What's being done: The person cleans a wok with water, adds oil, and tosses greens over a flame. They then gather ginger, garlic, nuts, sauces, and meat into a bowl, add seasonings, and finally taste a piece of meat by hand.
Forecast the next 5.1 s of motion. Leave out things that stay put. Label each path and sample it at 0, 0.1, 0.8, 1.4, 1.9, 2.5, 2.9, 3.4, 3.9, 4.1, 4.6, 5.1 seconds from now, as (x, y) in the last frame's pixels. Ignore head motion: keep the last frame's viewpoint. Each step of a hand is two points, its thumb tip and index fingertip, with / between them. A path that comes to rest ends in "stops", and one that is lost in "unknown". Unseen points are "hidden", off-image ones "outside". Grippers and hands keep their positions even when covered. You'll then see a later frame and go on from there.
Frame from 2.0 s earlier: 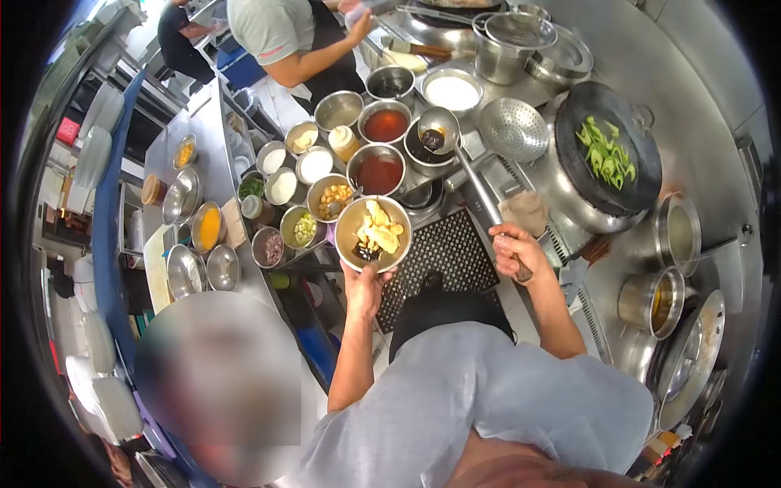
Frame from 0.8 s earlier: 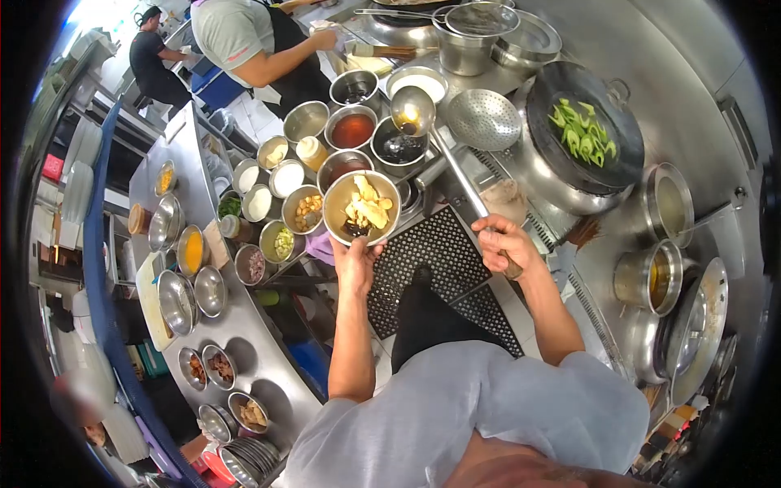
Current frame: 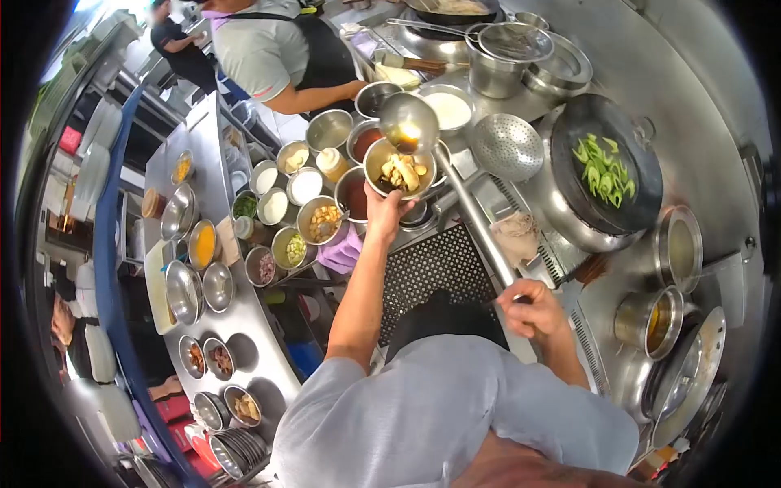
steel bowl of pale yellow pieces: (399, 168) (409, 169) (517, 206) (460, 235) (451, 237) (505, 267) (450, 308) (346, 380) (304, 391) (314, 389) (297, 388) (252, 346)
long steel ladle: (461, 195) (459, 208) (703, 288) (708, 272) (653, 340) (652, 337) (652, 337) (652, 337) hidden hidden hidden hidden
purple cloth: (340, 253) (340, 253) (340, 253) (340, 253) (340, 253) (340, 253) (340, 253) (340, 253) (340, 253) (344, 254) (358, 261) (352, 252)
left hand: (400, 194)/(380, 173) (410, 189)/(392, 169) (508, 237)/(504, 216) (454, 272)/(450, 249) (440, 269)/(438, 249) (505, 304)/(496, 280) (455, 340)/(435, 319) (358, 403)/(338, 385) (324, 411)/(305, 403) (334, 404)/(315, 401) (316, 401)/(304, 400) (261, 365)/(253, 360)
right hand: (511, 312)/(502, 302) (505, 323)/(497, 313) (686, 308)/(684, 308) (681, 295)/(685, 290) (624, 359)/(628, 357) (721, 255)/(716, 256) (714, 265)/(714, 271) (625, 243)/(628, 242) (411, 281)/(408, 261) (359, 259)/(365, 237) (355, 252)/(371, 250) (414, 268)/(409, 268)

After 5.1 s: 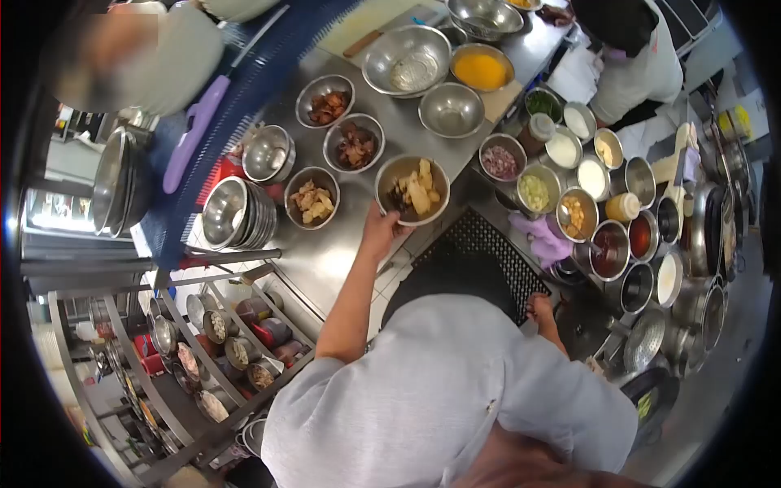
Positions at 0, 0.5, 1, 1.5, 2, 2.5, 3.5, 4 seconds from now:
steel bowl of pale yellow pieces: (411, 190) (411, 167) (451, 170) (508, 157) (559, 167) (585, 165) (445, 176) (410, 177)
left hand: (398, 214)/(392, 196) (402, 194)/(395, 182) (438, 198)/(427, 176) (488, 178)/(480, 151) (541, 180)/(536, 160) (570, 176)/(566, 159) (418, 190)/(408, 170) (396, 198)/(386, 186)
right hand: (536, 300)/(533, 294) (526, 287)/(522, 288) (590, 235)/(591, 233) (594, 171)/(607, 170) (622, 147)/(622, 150) (630, 163)/(635, 160) (551, 171)/(565, 156) (539, 155)/(546, 140)

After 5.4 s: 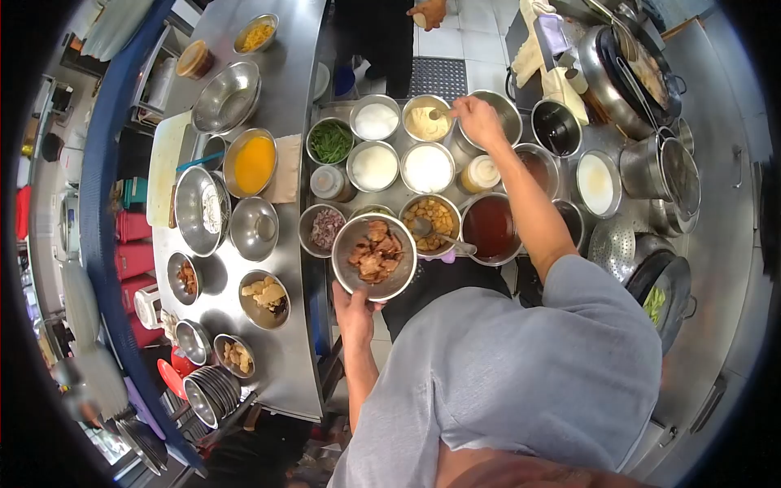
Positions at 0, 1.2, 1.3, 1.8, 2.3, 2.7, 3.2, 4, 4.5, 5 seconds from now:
steel bowl of sliced brown meat: (373, 256) (383, 217) (375, 228) (376, 222) (357, 261) (359, 231) (320, 291) (300, 278) (384, 244) (384, 234)
small seasoning spoon: (442, 113) (436, 157) (432, 160) (416, 164) (381, 166) (388, 166) stops
shaker bottle with grey cap: (330, 183) (330, 183) (330, 183) (330, 183) (330, 183) (330, 183) (310, 198) (312, 186) (329, 182) (329, 182)
squeeze bottle of amber oil: (480, 173) (480, 173) (480, 173) (480, 173) (480, 173) (480, 173) (480, 173) (480, 173) (480, 173) (438, 184)
left hand: (364, 288)/(355, 275) (371, 240)/(365, 229) (361, 252)/(355, 241) (360, 251)/(356, 237) (343, 287)/(344, 277) (345, 263)/(347, 251) (314, 321)/(311, 310) (294, 311)/(291, 299) (363, 270)/(365, 259) (361, 258)/(361, 240)
right hand: (458, 103)/(459, 105) (459, 139)/(455, 140) (451, 144)/(446, 145) (451, 138)/(443, 141) (395, 148)/(393, 149) (399, 157)/(398, 152) (318, 219)/(299, 182) (315, 210)/(311, 166) (477, 205)/(506, 161) (435, 189)/(414, 178)

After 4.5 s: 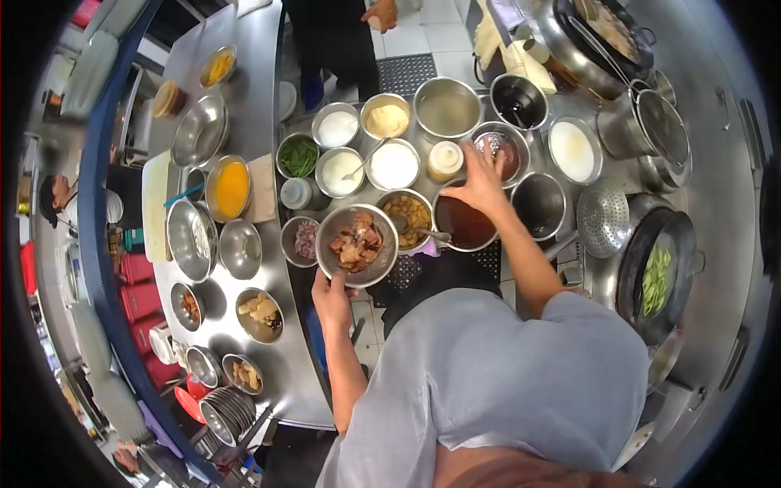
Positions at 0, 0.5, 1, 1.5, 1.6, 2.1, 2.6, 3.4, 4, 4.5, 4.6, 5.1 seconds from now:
steel bowl of sliced brown meat: (356, 245) (352, 237) (359, 226) (300, 282) (297, 296) (321, 324) (321, 289) (326, 241) (320, 245) (332, 238) (345, 234) (371, 190)
squeeze bottle of amber oil: (444, 161) (396, 176) (431, 127) (442, 159) stops
steel serving spoon: (417, 231) (417, 231) (417, 231) (417, 231) hidden hidden hidden (406, 223) (401, 222) (390, 231) (413, 226) (411, 230)
pinch of chopped scallions: hidden hidden hidden hidden hidden (351, 234) (308, 274) (327, 216) (324, 221) (335, 214) (351, 209) (379, 158)
left hand: (338, 273)/(340, 262) (333, 261)/(332, 244) (337, 249)/(338, 232) (292, 309)/(293, 300) (292, 322)/(291, 312) (315, 346)/(314, 336) (308, 311)/(311, 302) (303, 259)/(308, 250) (294, 258)/(299, 254) (305, 251)/(310, 241) (316, 245)/(323, 235) (337, 210)/(344, 198)
right hand: (445, 193)/(467, 144) (390, 183)/(367, 176) (401, 173)/(375, 168) (403, 193)/(402, 173) (358, 241)/(348, 234) (358, 234)/(359, 231) (331, 266)/(322, 255) (414, 243)/(416, 245) (401, 234)/(406, 237) (395, 254)/(402, 254) (409, 244)/(418, 243) (525, 116)/(530, 121)

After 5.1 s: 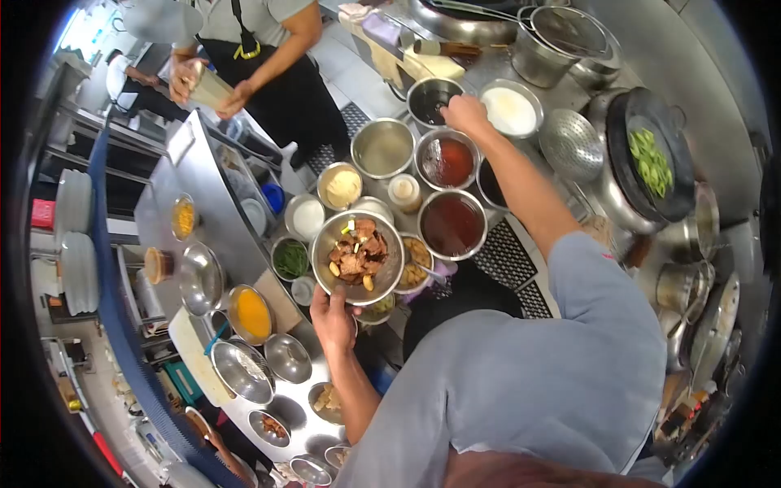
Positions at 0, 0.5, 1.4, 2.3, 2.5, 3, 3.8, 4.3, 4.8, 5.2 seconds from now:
long steel ladle: hidden hidden (705, 316) (667, 298) (628, 304) (612, 285) (640, 277) (640, 281) (728, 254) (707, 232)
steel bowl of sliced brown meat: (358, 256) (378, 118) (344, 221) (515, 319) (503, 316) (478, 300) (486, 248) (500, 194) (571, 242) (576, 276)
thin sauce spoon: (442, 111) (459, 91) hidden hidden hidden hidden hidden hidden hidden hidden
left hand: (340, 287)/(340, 275) (368, 128)/(368, 123) (358, 263)/(350, 244) (510, 348)/(509, 337) (497, 345)/(495, 333) (474, 336)/(473, 324) (483, 289)/(480, 274) (494, 228)/(489, 212) (582, 282)/(582, 266) (585, 310)/(581, 297)
right hand: (447, 113)/(454, 112) (482, 93)/(488, 99) (663, 218)/(669, 212) (626, 330)/(625, 319) (606, 318)/(601, 302) (607, 296)/(598, 287) (618, 299)/(610, 287) (617, 333)/(611, 317) (684, 286)/(683, 273) (677, 256)/(680, 243)

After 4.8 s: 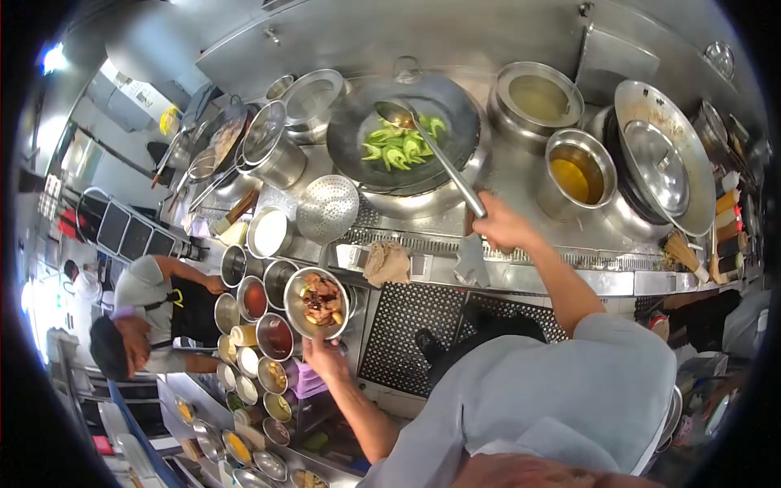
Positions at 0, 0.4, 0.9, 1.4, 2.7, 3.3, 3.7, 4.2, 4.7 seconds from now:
purple cloth: (306, 378) (306, 378) (306, 378) hidden (318, 380) (331, 372) (308, 410) (308, 410) hidden
steel bowl of sliced brown meat: (316, 303) (349, 319) (376, 422) hidden (358, 487) stops
left hand: (319, 331)/(312, 321) (350, 347)/(346, 337) (390, 449)/(382, 444) outside (316, 380)/(324, 380) (353, 432)/(357, 424) outside (383, 481)/(386, 473) (441, 420)/(446, 411)
right hand: (475, 225)/(470, 211) (477, 191)/(475, 173) outside outside (304, 376)/(317, 386) (350, 348)/(342, 340) (353, 404)/(350, 397) outside outside

